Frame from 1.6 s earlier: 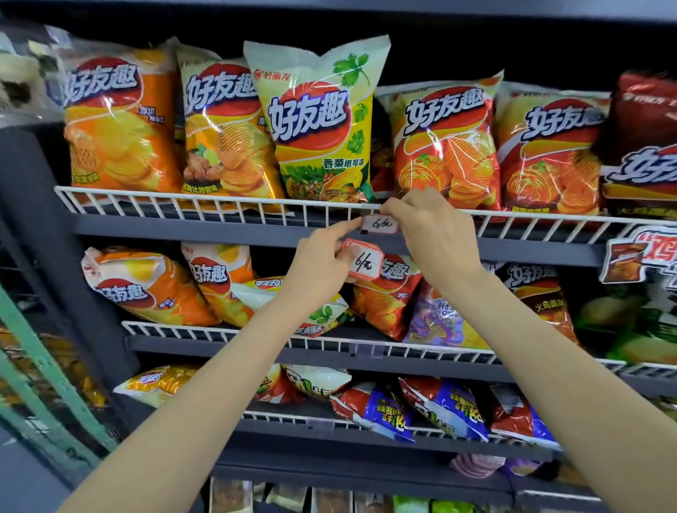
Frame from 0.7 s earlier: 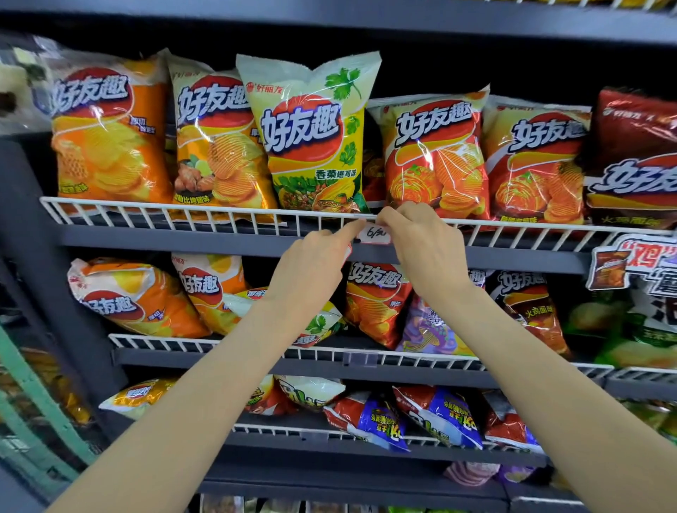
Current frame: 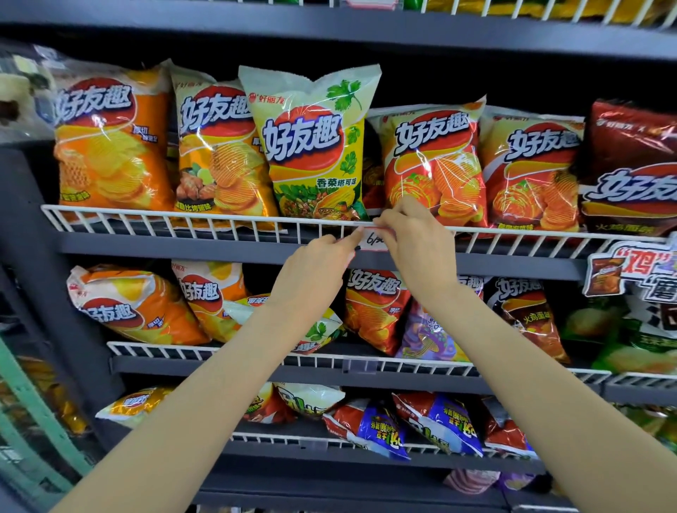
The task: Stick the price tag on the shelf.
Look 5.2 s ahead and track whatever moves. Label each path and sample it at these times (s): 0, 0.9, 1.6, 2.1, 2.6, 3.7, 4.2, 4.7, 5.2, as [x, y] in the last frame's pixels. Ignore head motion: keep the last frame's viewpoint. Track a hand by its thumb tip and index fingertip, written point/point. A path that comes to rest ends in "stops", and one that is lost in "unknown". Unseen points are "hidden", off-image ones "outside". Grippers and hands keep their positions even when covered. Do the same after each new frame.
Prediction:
stack of red-bordered price tags: hidden [375, 338] [358, 382] [351, 388] [342, 397] [339, 392] [344, 391] [346, 391] [352, 385]
6 yuan price tag: hidden [379, 340] [375, 351] [367, 354] [361, 364] stops
left hand: [330, 253]/[363, 212] [370, 329]/[378, 326] [350, 380]/[340, 360] [343, 386]/[340, 363] [332, 390]/[341, 368] [331, 384]/[341, 359] [329, 390]/[346, 346] [333, 394]/[349, 350] [332, 386]/[349, 347]
right hand: [379, 229]/[382, 224] [387, 335]/[394, 337] [389, 349]/[381, 347] [379, 348]/[369, 341] [375, 359]/[371, 353] [390, 374]/[382, 373] [392, 380]/[382, 373] [392, 379]/[383, 372] [373, 357]/[372, 352]

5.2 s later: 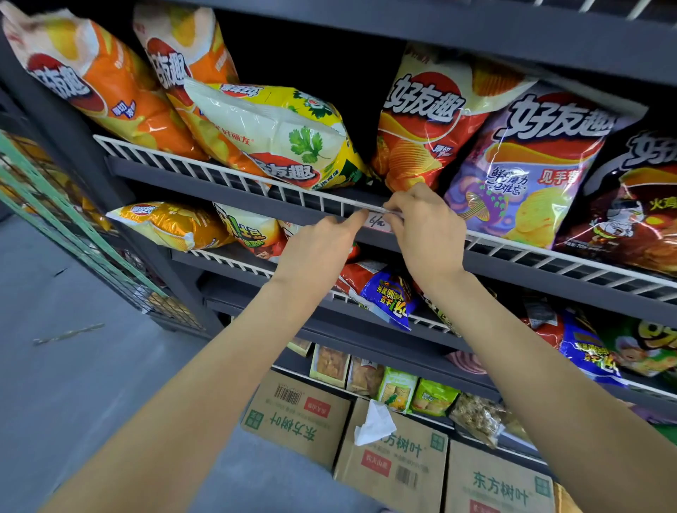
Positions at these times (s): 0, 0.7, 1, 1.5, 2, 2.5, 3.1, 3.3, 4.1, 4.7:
stack of red-bordered price tags: [356, 237] [367, 228] [497, 259] outside outside outside outside outside outside outside
left hand: [330, 233]/[364, 191] [354, 221]/[361, 213] [484, 249]/[502, 243] outside outside outside outside outside outside outside
right hand: [394, 212]/[395, 207] [400, 216]/[395, 201] [501, 263]/[508, 252] outside outside outside outside outside outside outside

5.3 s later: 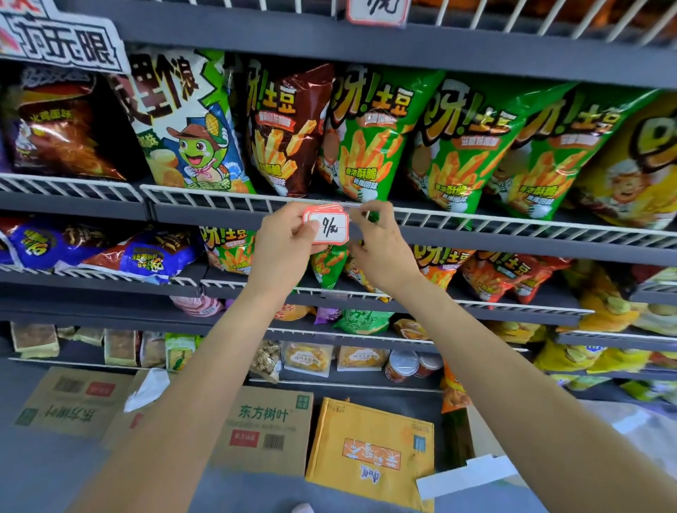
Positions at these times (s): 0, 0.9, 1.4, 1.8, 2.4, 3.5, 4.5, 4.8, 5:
stack of red-bordered price tags: [327, 225] [646, 262] outside outside outside outside outside outside outside
7 yuan price tag: [388, 217] [502, 230] hidden hidden hidden hidden hidden hidden hidden
9 yuan price tag: hidden [600, 259] outside outside outside outside outside outside outside
left hand: [312, 221]/[320, 207] [638, 250]/[655, 247] outside outside outside outside outside outside outside
right hand: [350, 238]/[346, 206] [663, 259]/[650, 258] outside outside outside outside outside outside outside

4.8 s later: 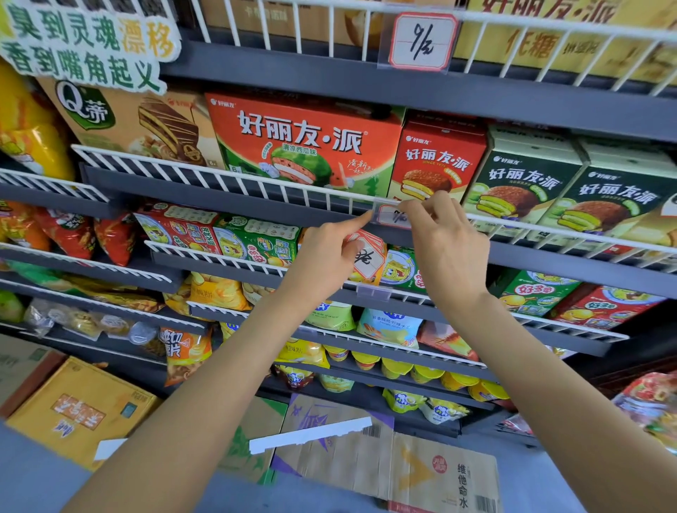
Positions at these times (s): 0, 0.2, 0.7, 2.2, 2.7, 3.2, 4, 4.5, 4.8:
stack of red-bordered price tags: [366, 256] [366, 254] [366, 249] [361, 313] [366, 319] [371, 312] [350, 318] stops
handwritten red-bordered price tag: hidden hidden hidden [395, 296] [384, 286] [381, 286] [369, 293] stops
left hand: [358, 234]/[370, 201] [358, 233]/[371, 200] [358, 225]/[373, 195] [356, 308]/[353, 293] [360, 315]/[356, 292] [364, 307]/[363, 292] [340, 304]/[352, 295] [340, 302]/[351, 291] [344, 299]/[353, 287]
right hand: [443, 241]/[413, 219] [442, 242]/[410, 219] [432, 225]/[413, 217] [411, 298]/[401, 295] [410, 297]/[396, 287] [405, 294]/[396, 291] [397, 315]/[387, 305] [389, 311]/[387, 310] [407, 323]/[391, 308]

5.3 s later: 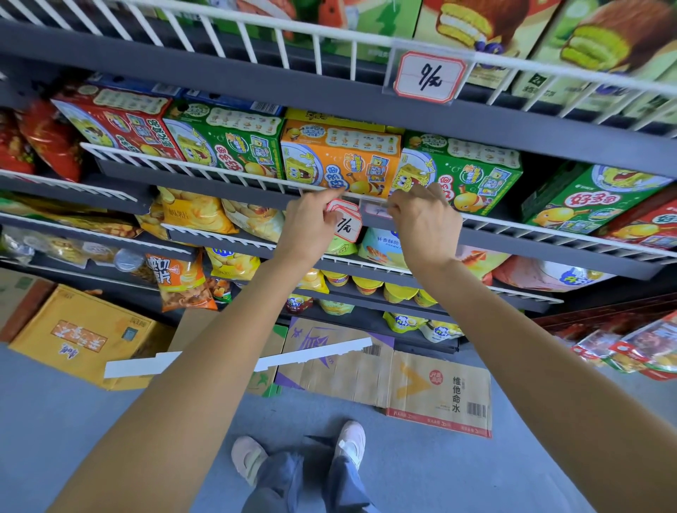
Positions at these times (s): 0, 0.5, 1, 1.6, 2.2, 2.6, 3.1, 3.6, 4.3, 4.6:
stack of red-bordered price tags: [345, 221] [337, 205] [261, 210] outside outside outside outside outside outside outside
left hand: [338, 210]/[341, 184] [331, 196]/[329, 178] [248, 204]/[257, 198] outside outside outside outside outside outside outside
right hand: [407, 237]/[400, 226] [406, 231]/[401, 221] [267, 203]/[278, 200] outside outside outside outside outside outside outside

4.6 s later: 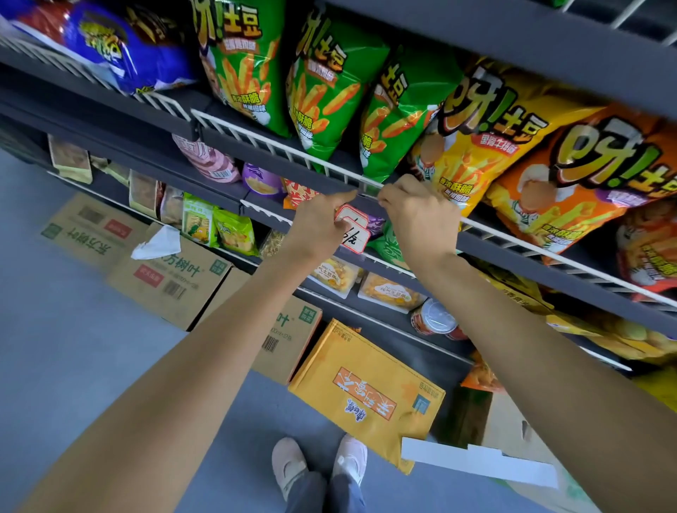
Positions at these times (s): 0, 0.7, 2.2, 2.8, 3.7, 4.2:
stack of red-bordered price tags: [352, 231] [353, 230] [353, 230] [359, 219] [267, 184] outside
6 yuan price tag: hidden hidden hidden hidden [277, 189] outside
left hand: [345, 220]/[354, 185] [347, 219]/[355, 183] [348, 217]/[354, 181] [350, 205]/[349, 177] [255, 180]/[269, 169] outside
right hand: [400, 216]/[391, 213] [408, 209]/[391, 214] [413, 220]/[390, 202] [431, 225]/[394, 197] [284, 181]/[285, 177] outside

